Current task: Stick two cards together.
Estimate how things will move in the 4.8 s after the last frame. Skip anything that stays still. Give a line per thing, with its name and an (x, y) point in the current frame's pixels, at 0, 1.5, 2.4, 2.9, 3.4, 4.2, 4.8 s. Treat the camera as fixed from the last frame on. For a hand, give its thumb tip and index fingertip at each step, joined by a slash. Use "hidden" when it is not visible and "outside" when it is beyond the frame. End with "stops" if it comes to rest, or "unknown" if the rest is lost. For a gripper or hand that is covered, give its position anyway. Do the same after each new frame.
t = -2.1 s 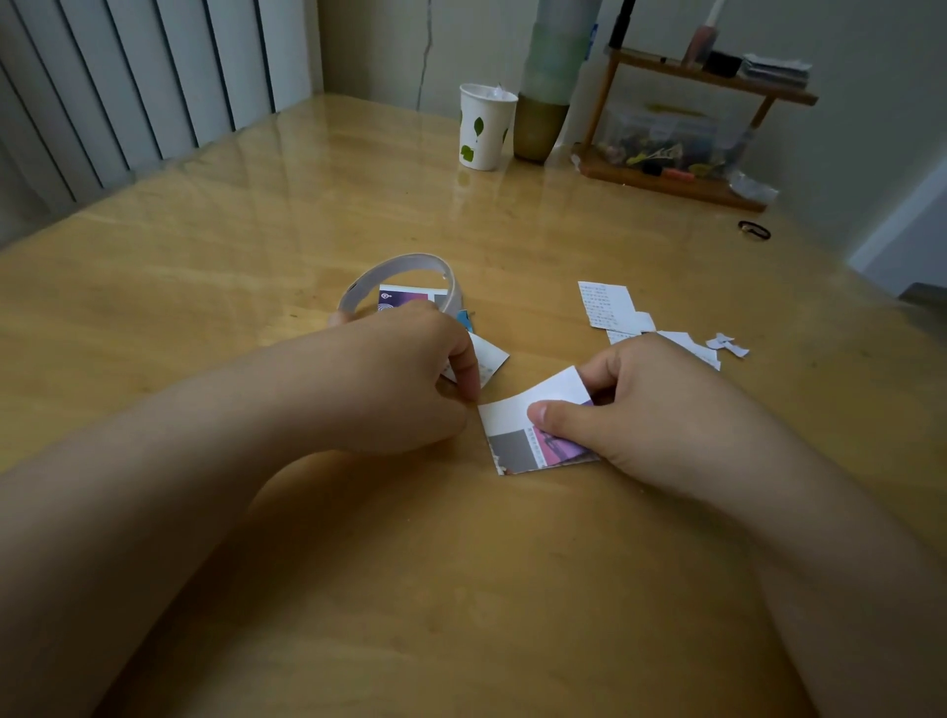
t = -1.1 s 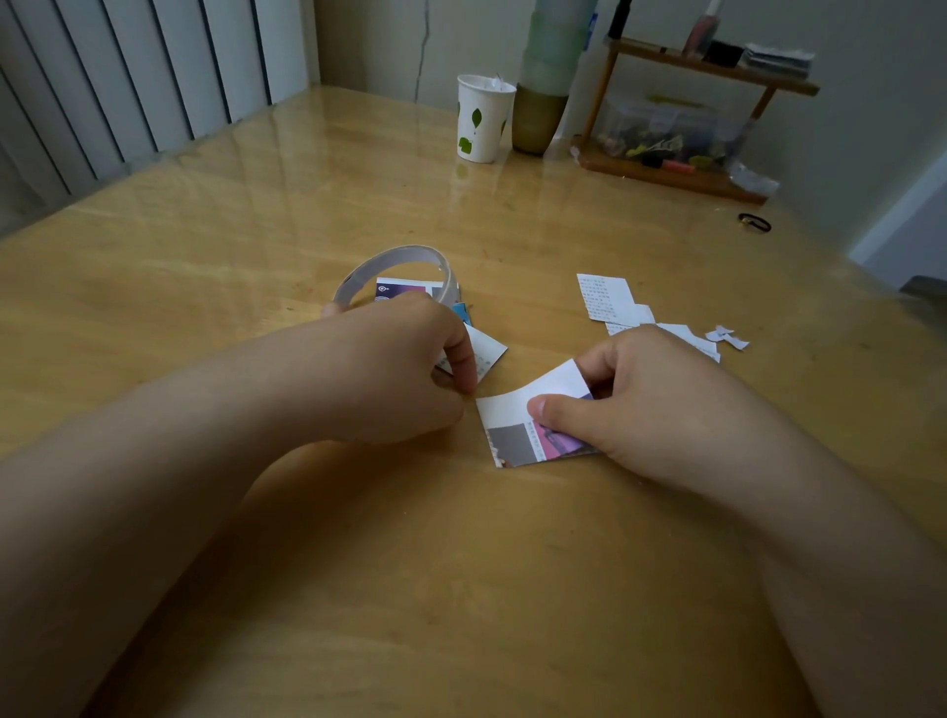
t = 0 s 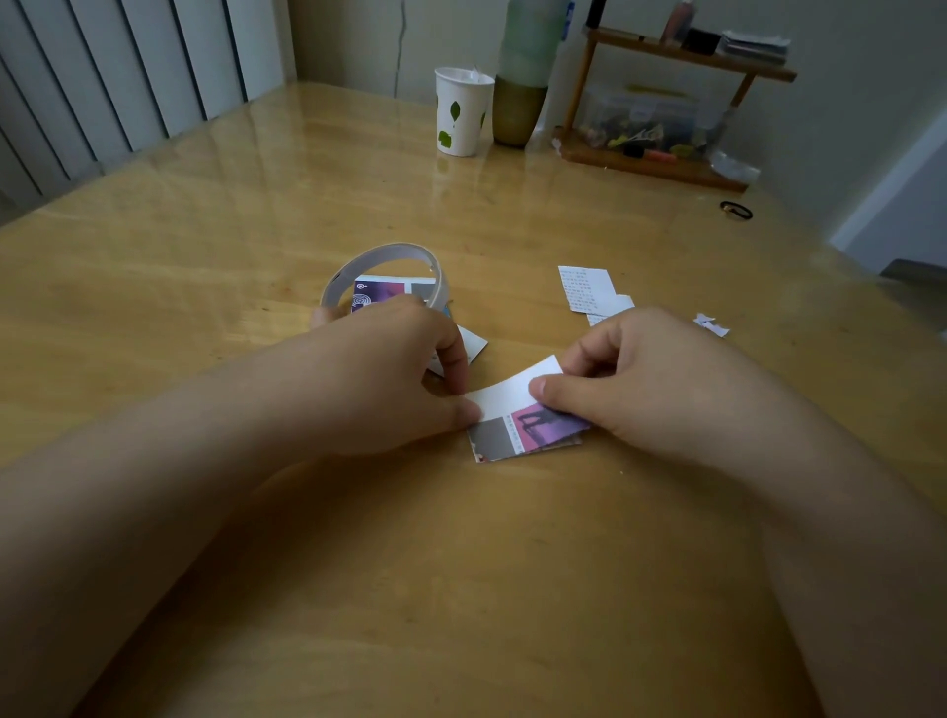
white card with purple and black picture sides: (522, 410) (521, 419) (525, 325) (528, 297) (530, 297) (523, 300) (525, 273)
roll of white double-sided tape: (383, 292) (385, 293) (397, 248) (416, 220) (414, 217) (422, 211) (385, 181)
left hand: (485, 394)/(457, 386) (486, 390)/(457, 385) (500, 312)/(469, 345) (487, 277)/(471, 325) (507, 281)/(504, 309) (503, 271)/(476, 327) (521, 241)/(479, 287)
right hand: (519, 375)/(544, 409) (519, 402)/(558, 413) (535, 309)/(565, 322) (554, 265)/(574, 288) (551, 268)/(586, 286) (552, 264)/(586, 237) (608, 171)/(535, 260)

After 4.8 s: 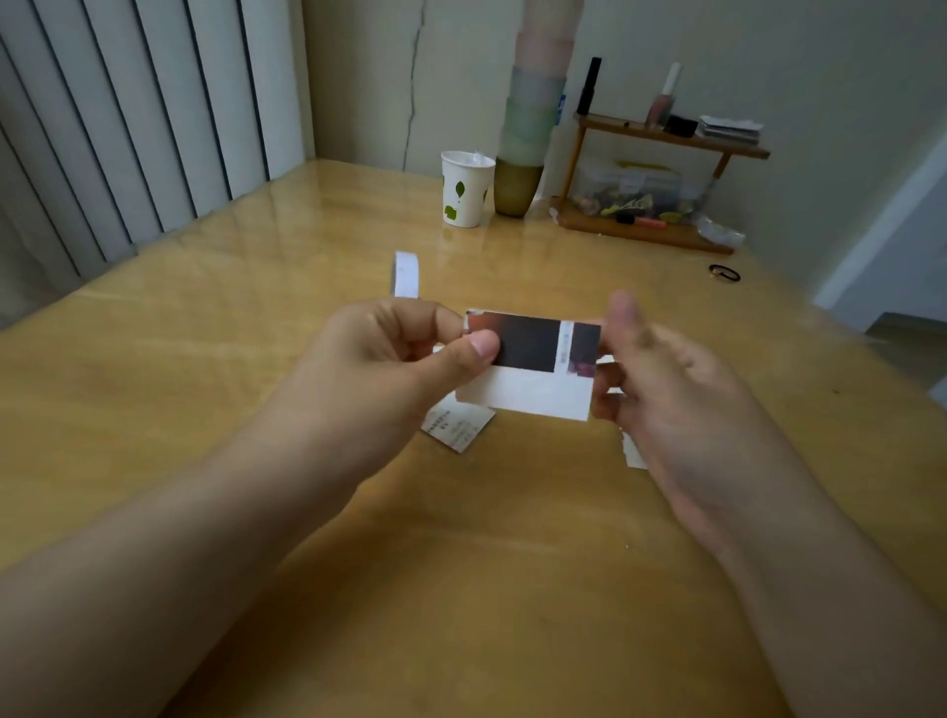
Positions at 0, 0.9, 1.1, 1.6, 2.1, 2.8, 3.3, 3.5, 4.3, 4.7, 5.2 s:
white card with purple and black picture sides: (530, 366) (530, 371) (525, 368) (537, 373) (517, 388) (493, 472) (494, 470) (497, 470) (499, 468) (485, 458) (458, 433)
roll of white double-sided tape: (405, 289) (417, 307) (412, 309) (415, 306) (389, 307) (384, 357) (385, 360) (389, 361) (384, 359) (370, 354) (343, 341)
left hand: (525, 339)/(488, 377) (518, 348)/(478, 399) (527, 353)/(481, 400) (515, 350)/(493, 400) (498, 353)/(468, 401) (478, 459)/(454, 451) (477, 458)/(453, 448) (476, 454)/(460, 444) (512, 469)/(459, 446) (502, 458)/(465, 421) (470, 430)/(439, 392)
right hand: (600, 288)/(538, 346) (547, 341)/(544, 391) (527, 349)/(525, 384) (510, 363)/(508, 369) (521, 371)/(524, 406) (464, 447)/(475, 466) (480, 458)/(507, 477) (489, 455)/(513, 476) (542, 407)/(549, 389) (543, 410)/(545, 401) (532, 417)/(535, 422)

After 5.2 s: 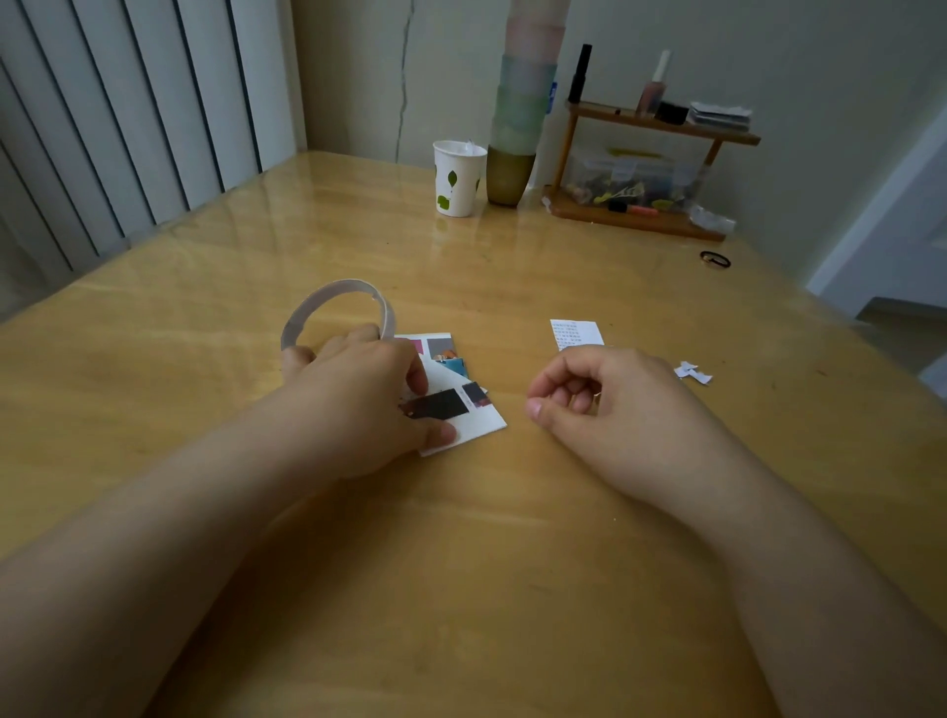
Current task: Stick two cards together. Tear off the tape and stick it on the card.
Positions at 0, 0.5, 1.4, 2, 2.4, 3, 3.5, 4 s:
roll of white double-sided tape: (337, 327) (472, 326) (486, 331) (483, 326) (492, 361) (501, 400) (491, 383) (473, 349)
small piece of tape: hidden hidden hidden hidden hidden hidden (499, 348) (518, 331)
left hand: (463, 412)/(432, 376) (464, 340)/(486, 286) (536, 357)/(537, 380) (516, 344)/(517, 386) (514, 355)/(493, 397) (491, 363)/(481, 407) (504, 351)/(505, 400) (472, 309)/(476, 350)
right hand: (523, 398)/(525, 403) (509, 340)/(507, 275) (510, 349)/(538, 342) (515, 338)/(512, 332) (505, 356)/(505, 358) (514, 345)/(514, 348) (493, 353)/(502, 356) (515, 329)/(515, 329)

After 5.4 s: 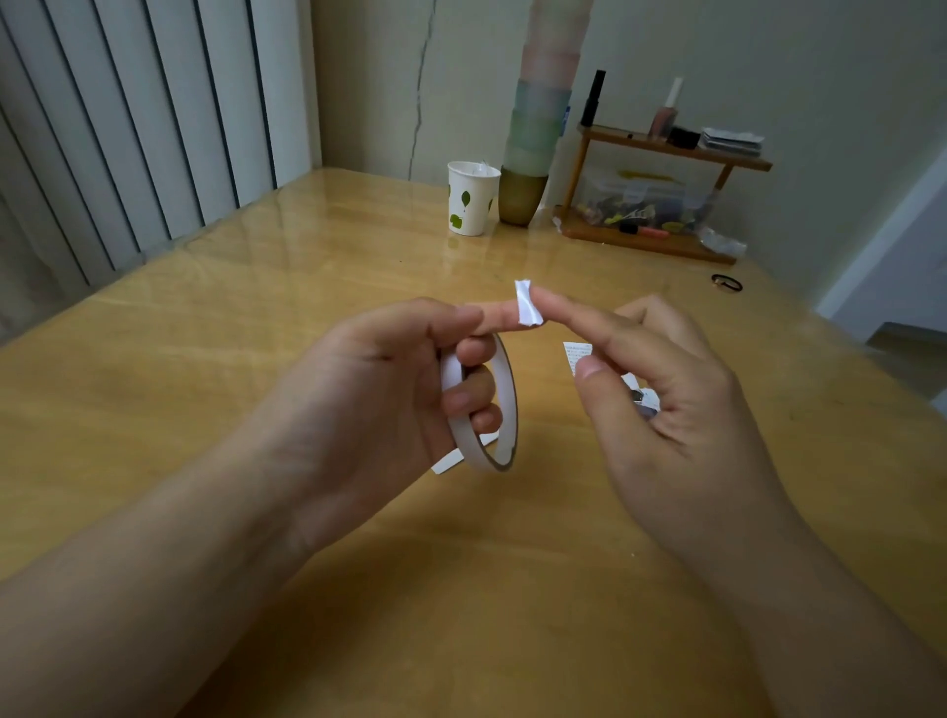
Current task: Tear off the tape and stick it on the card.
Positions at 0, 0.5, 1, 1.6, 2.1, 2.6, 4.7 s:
roll of white double-sided tape: (479, 397) (476, 389) (474, 383) (503, 348) stops
small piece of tape: (527, 303) (524, 309) (559, 320) (589, 330) (593, 338) (586, 343) (587, 335)
right hand: (582, 355)/(531, 281) (607, 357)/(549, 287) (590, 337)/(586, 331) (582, 351)/(580, 357) (574, 362)/(572, 364) stops

